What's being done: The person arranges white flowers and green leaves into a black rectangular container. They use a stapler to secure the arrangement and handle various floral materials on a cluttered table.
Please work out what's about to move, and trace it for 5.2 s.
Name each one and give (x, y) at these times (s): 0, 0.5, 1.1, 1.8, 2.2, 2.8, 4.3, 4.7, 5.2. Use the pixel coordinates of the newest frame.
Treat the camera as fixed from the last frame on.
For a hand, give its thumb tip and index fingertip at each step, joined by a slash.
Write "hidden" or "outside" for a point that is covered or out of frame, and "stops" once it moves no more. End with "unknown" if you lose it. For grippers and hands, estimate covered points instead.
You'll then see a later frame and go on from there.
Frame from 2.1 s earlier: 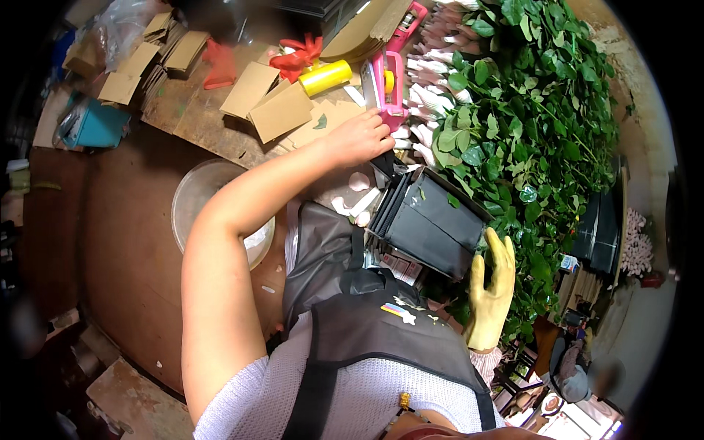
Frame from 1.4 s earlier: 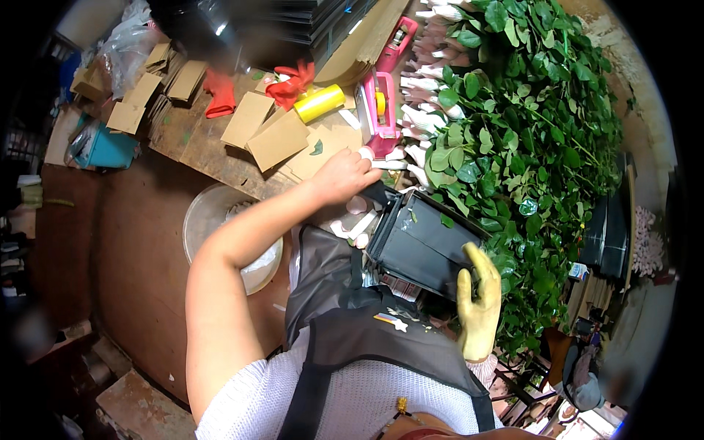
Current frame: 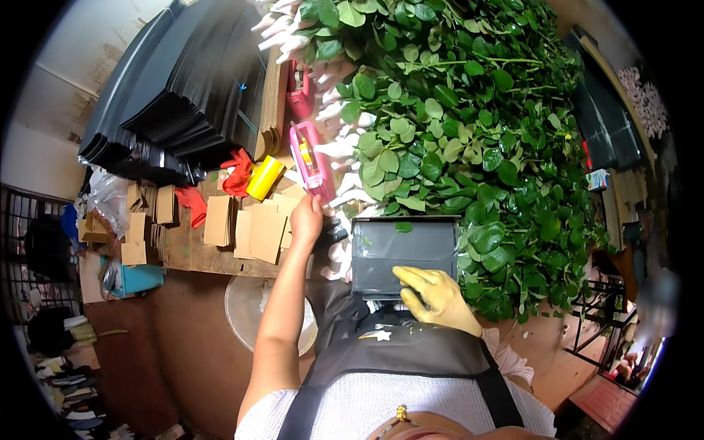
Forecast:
rose bouquet in black wrapper: (404, 256) (405, 256) (400, 257) (407, 250) (407, 250) (407, 250) (407, 250) (440, 244) (558, 388)
left hand: (317, 197)/(313, 206) (392, 250)/(374, 260) (337, 245)/(334, 237) (312, 233)/(318, 240) (314, 186)/(314, 194) (445, 223)/(448, 217) (300, 259)/(300, 252) (346, 219)/(393, 222) (493, 419)/(565, 357)
right hand: (406, 293)/(400, 272) (445, 282)/(438, 256) (418, 252)/(410, 235) (317, 230)/(307, 247) (330, 278)/(333, 281) (474, 314)/(452, 331) (338, 301)/(349, 280) (444, 386)/(434, 386) (566, 426)/(577, 382)

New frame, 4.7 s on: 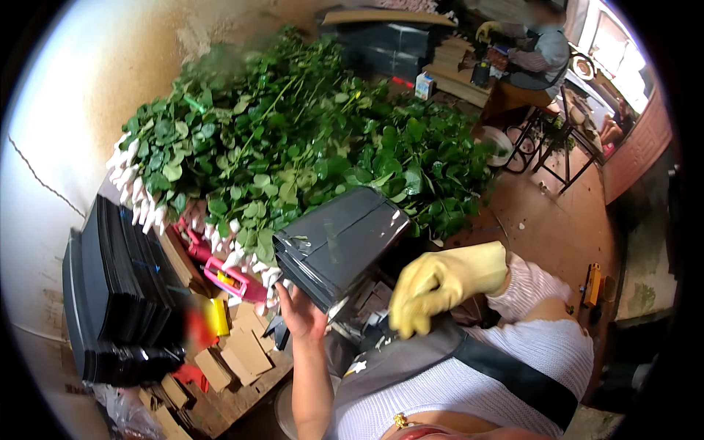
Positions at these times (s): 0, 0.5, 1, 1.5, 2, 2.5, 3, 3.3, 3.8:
rose bouquet in black wrapper: (341, 244) (521, 214) (542, 219) (517, 235) (487, 250) (528, 318) (545, 279) stops
left hand: (272, 285)/(305, 262) (483, 292)/(460, 193) (511, 273)/(517, 205) (487, 287)/(486, 237) (407, 272)/(414, 248) (396, 292)/(396, 272) (460, 262)/(459, 262) (519, 229)/(526, 245) (471, 235)/(489, 234)
right hand: (409, 314)/(417, 324) (581, 217)/(539, 191) (587, 224)/(571, 198) (526, 250)/(511, 242) (510, 274)/(499, 281) (547, 336)/(543, 347) (448, 280)/(446, 274) (449, 256)/(448, 252) (445, 222)/(449, 206)

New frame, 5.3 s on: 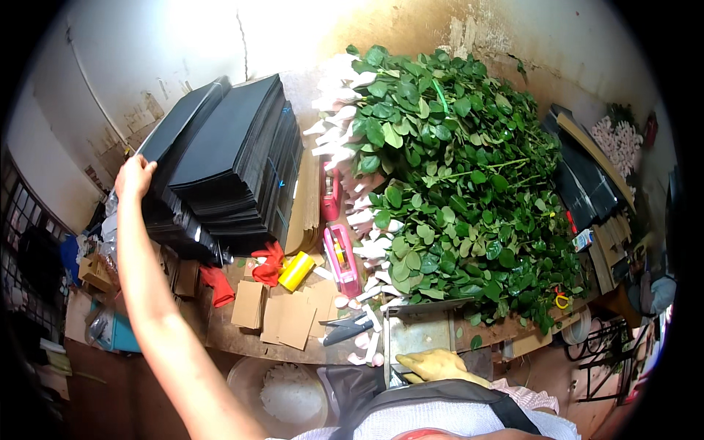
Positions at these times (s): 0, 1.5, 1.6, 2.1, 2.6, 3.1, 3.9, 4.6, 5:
black corrugated sheet: (181, 123) (536, 366) (516, 375) (451, 355) (432, 341) (433, 330) (433, 322) (437, 330) (437, 330)
small brown cardboard piece: hidden hidden hidden hidden (327, 306) (327, 306) (332, 343) (407, 339) (408, 324)
left hand: (155, 163)/(142, 170) (452, 364)/(446, 408) (438, 367)/(439, 404) (428, 350)/(435, 332) (426, 355)/(426, 320) (424, 347)/(431, 318) (431, 346)/(431, 316) (383, 348)/(391, 332) (400, 360)/(413, 343)
right hand: (407, 377)/(400, 358) (558, 308)/(557, 300) (517, 316)/(519, 312) (429, 312)/(429, 309) (437, 314)/(435, 290) (421, 378)/(416, 361) (360, 349)/(337, 336) (416, 332)/(419, 340) (432, 365)/(423, 353)

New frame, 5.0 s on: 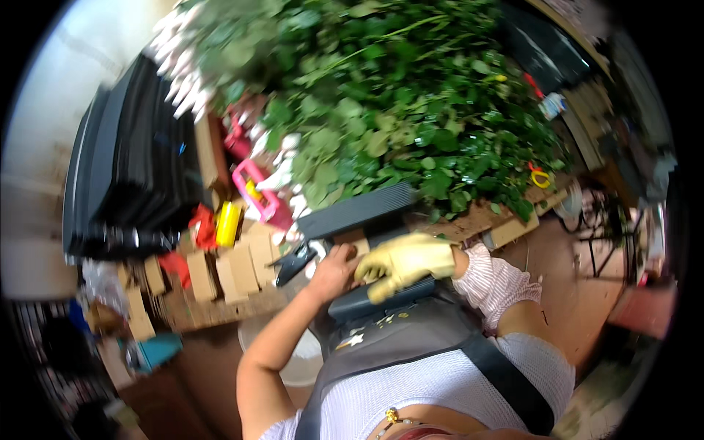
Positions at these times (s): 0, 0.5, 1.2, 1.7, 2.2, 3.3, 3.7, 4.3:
small brown cardboard piece: (352, 242) (359, 261) (361, 256) (361, 256) (361, 256) (361, 256) hidden hidden
leafy rose stem with white bud: hidden hidden (378, 85) (394, 72) (441, 254) (429, 250) hidden hidden
leafy rose stem with white bud: hidden hidden hidden hidden hidden (417, 85) (428, 233) (431, 244)
left hand: (359, 282)/(366, 259) (357, 284)/(368, 259) (356, 282)/(368, 258) (359, 280)/(370, 257) (364, 283)/(354, 244) (362, 282)/(361, 267) (358, 283)/(338, 236) (358, 278)/(356, 260)
right hand: (377, 294)/(368, 277) (445, 226)/(448, 224) (404, 111)/(403, 101) (466, 88)/(453, 74) (489, 251)/(484, 246) (470, 87)/(456, 73) (470, 226)/(462, 220) (460, 197)/(456, 183)

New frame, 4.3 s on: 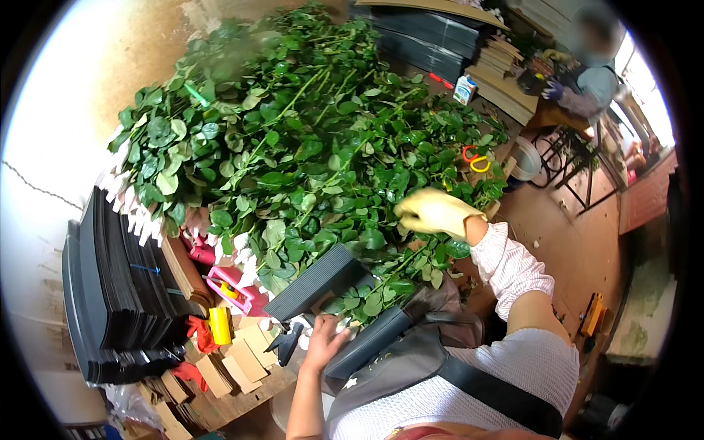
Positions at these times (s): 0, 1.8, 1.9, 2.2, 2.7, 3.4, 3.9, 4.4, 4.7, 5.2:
leafy rose stem with white bud: hidden (393, 261) (394, 263) (388, 281) (388, 281) hidden hidden hidden hidden hidden
leafy rose stem with white bud: hidden hidden hidden hidden (289, 176) (366, 279) (392, 274) hidden hidden hidden
leafy rose stem with white bud: hidden hidden hidden hidden hidden hidden hidden (263, 201) (332, 253) (371, 274)
left hand: (349, 333)/(342, 318) (347, 320)/(324, 307) (346, 320)/(322, 307) (348, 325)/(333, 306) (340, 315)/(332, 308) (337, 312)/(318, 302) (340, 317)/(327, 304) (338, 316)/(324, 301) (336, 316)/(324, 305) (333, 317)/(317, 302)
right hand: (405, 224)/(398, 213) (434, 231)/(430, 226) (435, 234)/(431, 229) (423, 237)/(425, 227) (325, 149)/(319, 143) (411, 230)/(382, 240) (413, 232)/(409, 230) (304, 179)/(287, 172) (383, 212)/(357, 216) (399, 265)/(394, 255)

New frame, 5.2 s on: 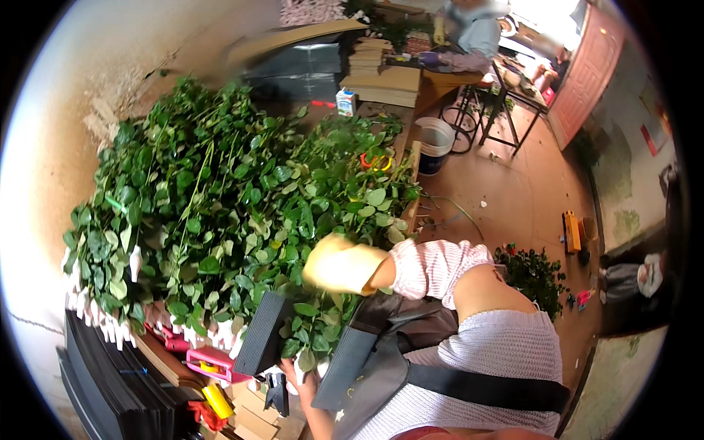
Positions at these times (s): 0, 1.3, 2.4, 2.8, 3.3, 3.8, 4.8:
leafy rose stem with white bud: (319, 302) (329, 333) hidden hidden hidden hidden hidden
white foam bud sleeves: hidden hidden (296, 353) (288, 379) (299, 367) (320, 367) (324, 375)
left hand: (313, 354)/(292, 345) (303, 349)/(300, 354) (298, 348)/(302, 349) (280, 378)/(289, 384) (286, 376)/(297, 373) (321, 361)/(327, 370) (324, 368)/(332, 373)
right hand: (340, 285)/(334, 278) (315, 324)/(315, 323) (321, 316)/(319, 310) (321, 326)/(321, 314) (328, 331)/(320, 315) (335, 337)/(324, 321) (348, 345)/(349, 342)

